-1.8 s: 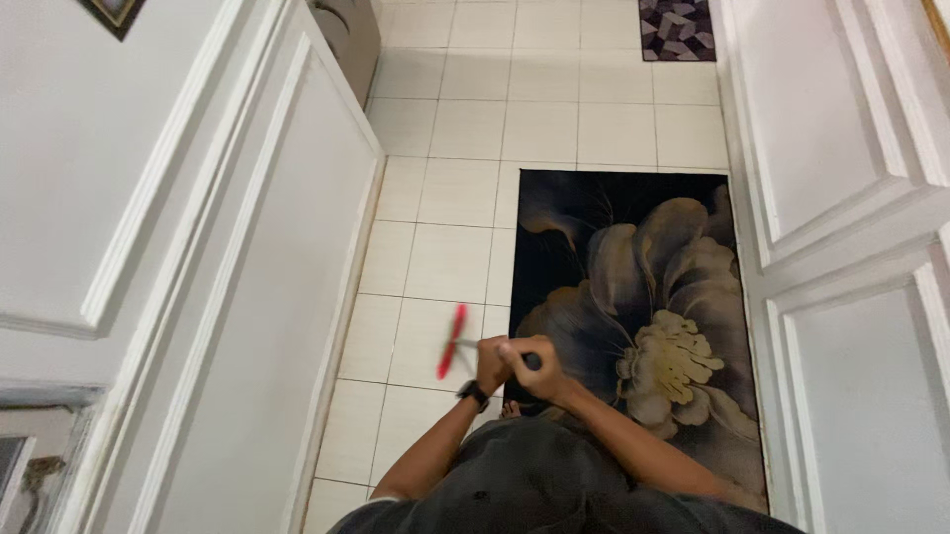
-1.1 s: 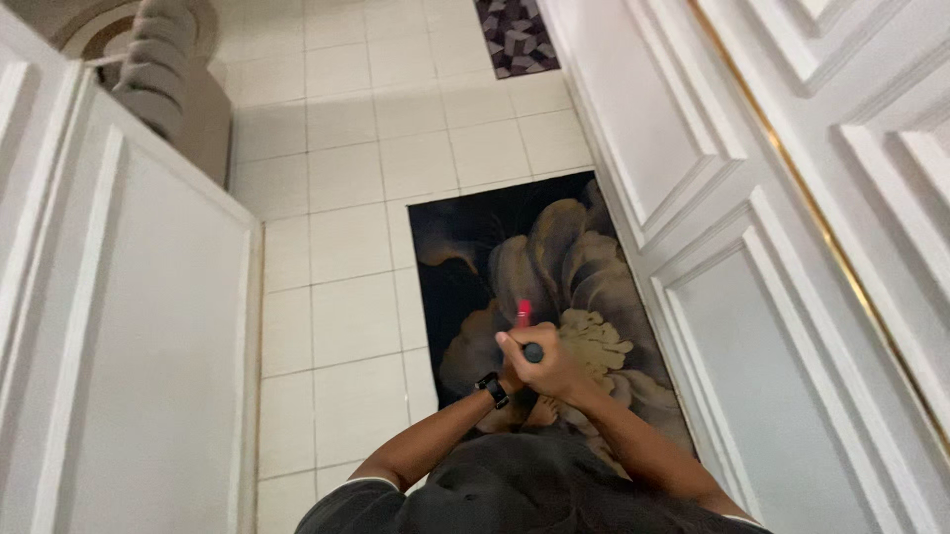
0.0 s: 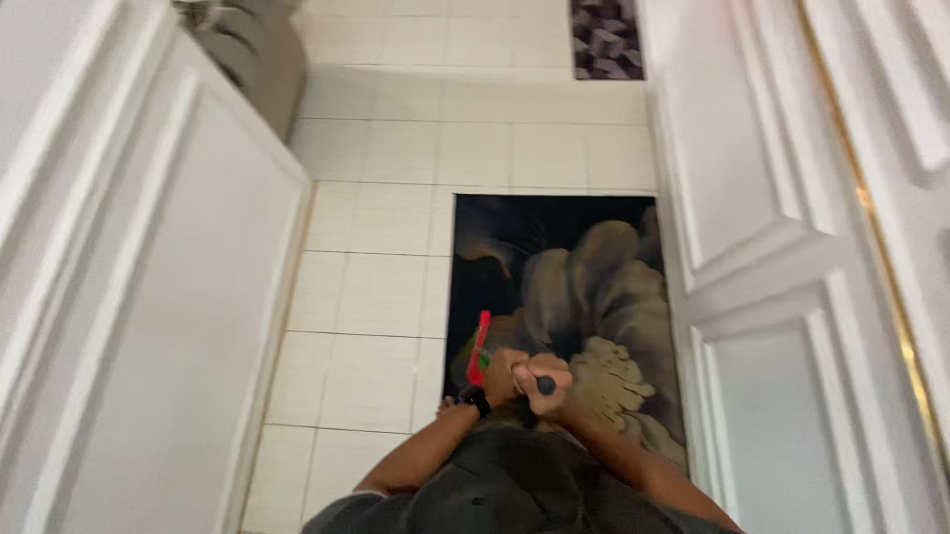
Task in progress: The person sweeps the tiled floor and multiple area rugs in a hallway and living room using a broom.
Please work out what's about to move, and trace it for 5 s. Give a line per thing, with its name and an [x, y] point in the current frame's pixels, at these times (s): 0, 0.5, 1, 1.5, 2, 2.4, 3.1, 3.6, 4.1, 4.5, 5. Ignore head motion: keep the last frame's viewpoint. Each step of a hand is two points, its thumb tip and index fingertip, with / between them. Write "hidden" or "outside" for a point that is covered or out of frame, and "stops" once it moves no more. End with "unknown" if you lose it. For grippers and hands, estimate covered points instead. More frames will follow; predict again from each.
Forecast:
broom with red bristles and grey handle: [484, 356] [290, 374] [408, 345] [608, 297] [573, 295] [477, 288] [301, 312] [546, 252] [638, 236] [551, 199] [434, 211]
left hand: [533, 370]/[520, 373] [372, 375]/[367, 377] [490, 345]/[492, 339] [602, 340]/[593, 340] [600, 334]/[587, 337] [519, 327]/[505, 330] [386, 311]/[379, 316] [552, 266]/[552, 268] [612, 234]/[623, 233] [564, 224]/[566, 230] [454, 226]/[448, 225]
right hand: [523, 364]/[532, 387] [377, 377]/[390, 389] [481, 306]/[483, 334] [545, 311]/[550, 326] [563, 318]/[569, 324] [496, 300]/[501, 306] [398, 292]/[402, 306] [514, 241]/[544, 248] [563, 177]/[574, 203] [520, 196]/[538, 217] [409, 184]/[418, 193]

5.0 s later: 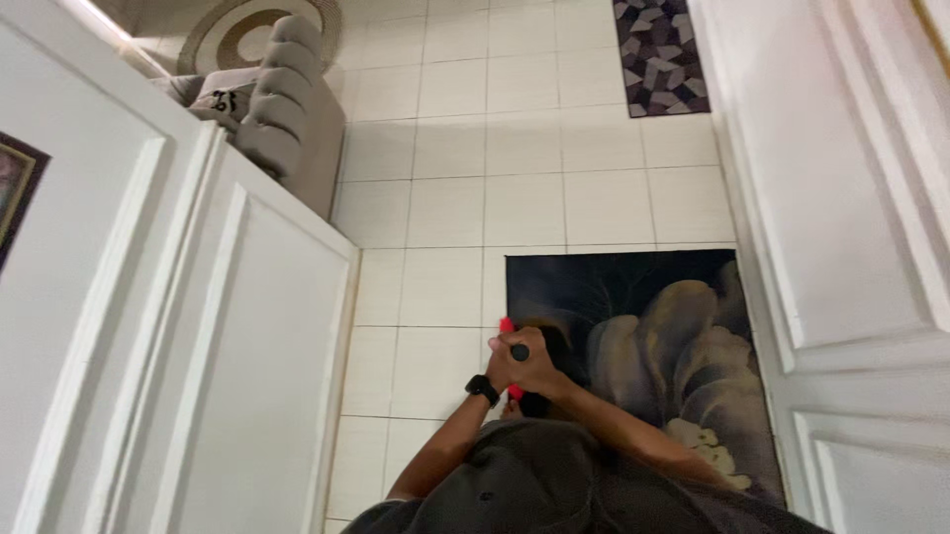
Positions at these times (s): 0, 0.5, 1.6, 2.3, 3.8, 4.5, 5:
broom with red bristles and grey handle: [517, 353] [362, 378] [592, 286] [721, 275] [572, 253] [438, 285] [614, 232]
left hand: [535, 354]/[527, 350] [449, 374]/[443, 376] [664, 274]/[651, 279] [705, 275]/[703, 275] [611, 268]/[608, 281] [512, 284]/[503, 286] [632, 260]/[629, 261]
right hand: [493, 346]/[503, 352] [458, 363]/[468, 379] [710, 225]/[715, 257] [664, 252]/[678, 276] [583, 253]/[590, 270] [528, 252]/[531, 268] [589, 225]/[603, 244]

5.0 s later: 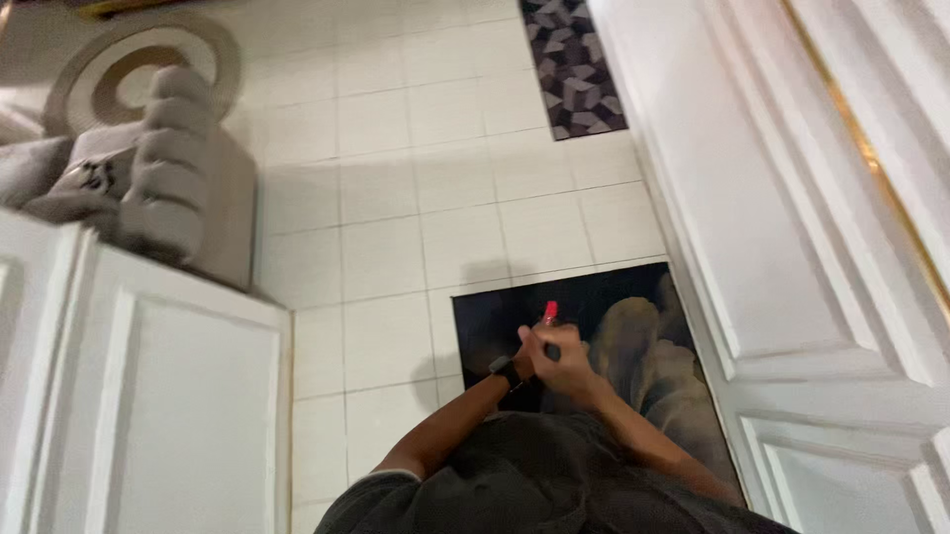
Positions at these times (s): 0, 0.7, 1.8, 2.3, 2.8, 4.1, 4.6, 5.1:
broom with red bristles and grey handle: [549, 320] [670, 276] [453, 288] [336, 319] [524, 228] [470, 228] [351, 253] [461, 190]
left hand: [572, 337]/[569, 336] [627, 303]/[616, 316] [490, 309]/[479, 317] [417, 319]/[411, 324] [539, 259]/[542, 257] [527, 241]/[519, 246] [436, 253]/[425, 255] [526, 201]/[519, 209]
right hand: [519, 335]/[537, 353] [571, 300]/[589, 311] [456, 297]/[468, 305] [424, 304]/[440, 313] [495, 232]/[507, 247] [523, 195]/[528, 213] [439, 227]/[450, 240] [510, 144]/[513, 162]

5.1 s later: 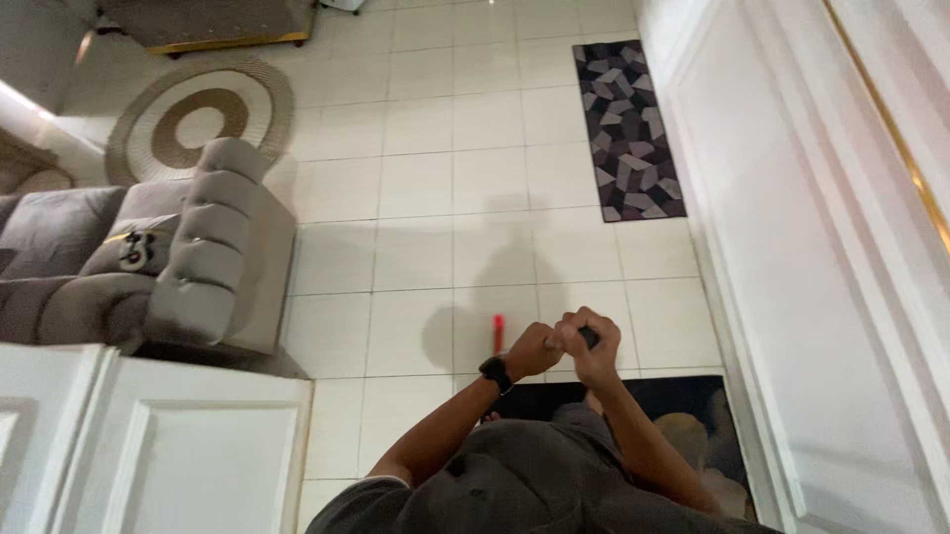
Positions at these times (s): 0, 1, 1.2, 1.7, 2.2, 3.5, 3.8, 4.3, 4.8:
broom with red bristles and grey handle: [499, 341] [686, 291] [603, 278] [480, 311] [398, 331] [700, 241] [632, 228] [476, 254] [466, 231]
left hand: [572, 342]/[563, 348] [657, 306]/[647, 311] [631, 303]/[616, 310] [526, 301]/[519, 306] [471, 322]/[459, 325] [662, 252]/[661, 251] [628, 261]/[626, 260] [504, 238]/[515, 261] [450, 234]/[445, 228]
right hand: [565, 324]/[567, 343] [595, 323]/[594, 323] [601, 293]/[607, 306] [508, 269]/[519, 292] [471, 299]/[479, 313] [616, 233]/[634, 245] [593, 233]/[601, 242] [513, 217]/[512, 231] [465, 195]/[481, 214]

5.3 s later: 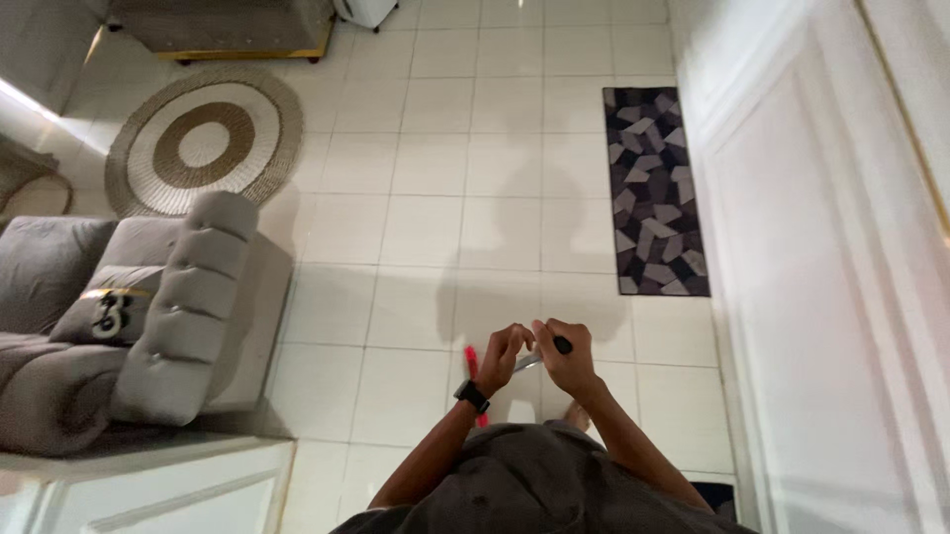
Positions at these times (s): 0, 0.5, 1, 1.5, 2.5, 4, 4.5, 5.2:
broom with red bristles and grey handle: [512, 368] [644, 335] [656, 305] [407, 323] [607, 293] [505, 295] [727, 209] [558, 225]
left hand: [520, 330]/[527, 349] [659, 352]/[659, 339] [660, 317]/[659, 314] [499, 331]/[499, 329] [624, 315]/[619, 297] [596, 279]/[594, 282] [685, 239]/[695, 245] [557, 251]/[554, 246]
right hand: [536, 325]/[544, 352] [646, 303]/[663, 331] [620, 281]/[632, 306] [514, 311]/[516, 329] [576, 259]/[592, 291] [625, 245]/[615, 267] [659, 219]/[677, 235] [509, 221]/[519, 231]

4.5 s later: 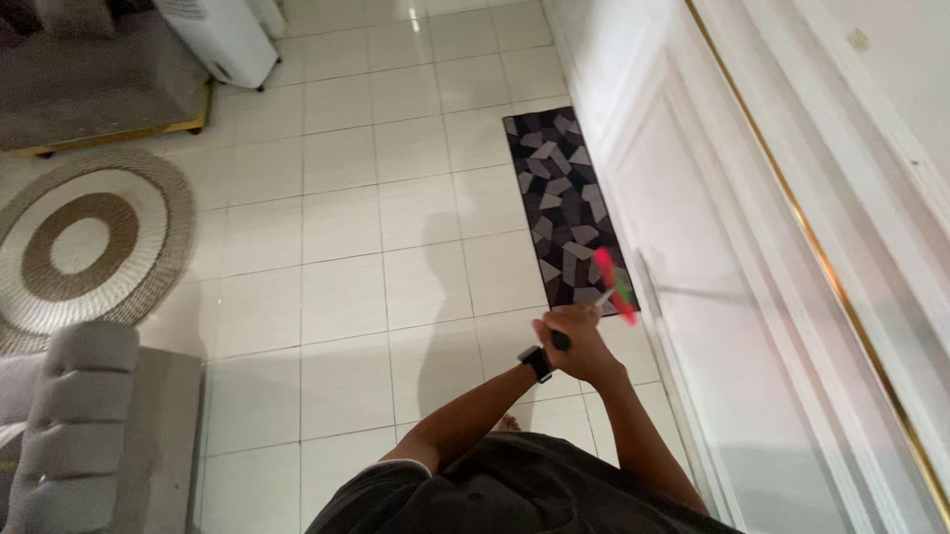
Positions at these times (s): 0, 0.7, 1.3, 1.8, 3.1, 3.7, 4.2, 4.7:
broom with red bristles and grey handle: [607, 295] [454, 322] [224, 396] [382, 333] [380, 344] [207, 364] [342, 325] [476, 251]
left hand: [580, 319]/[592, 321] [462, 342]/[460, 335] [352, 376]/[342, 383] [462, 334]/[462, 341] [418, 310]/[414, 295] [324, 342]/[319, 348] [407, 294]/[403, 296] [489, 279]/[494, 271]
right hand: [537, 326]/[556, 340] [395, 336]/[409, 343] [338, 362]/[339, 376] [405, 306]/[407, 326] [354, 279]/[372, 297] [307, 327]/[314, 343] [346, 249]/[360, 276] [412, 244]/[427, 260]

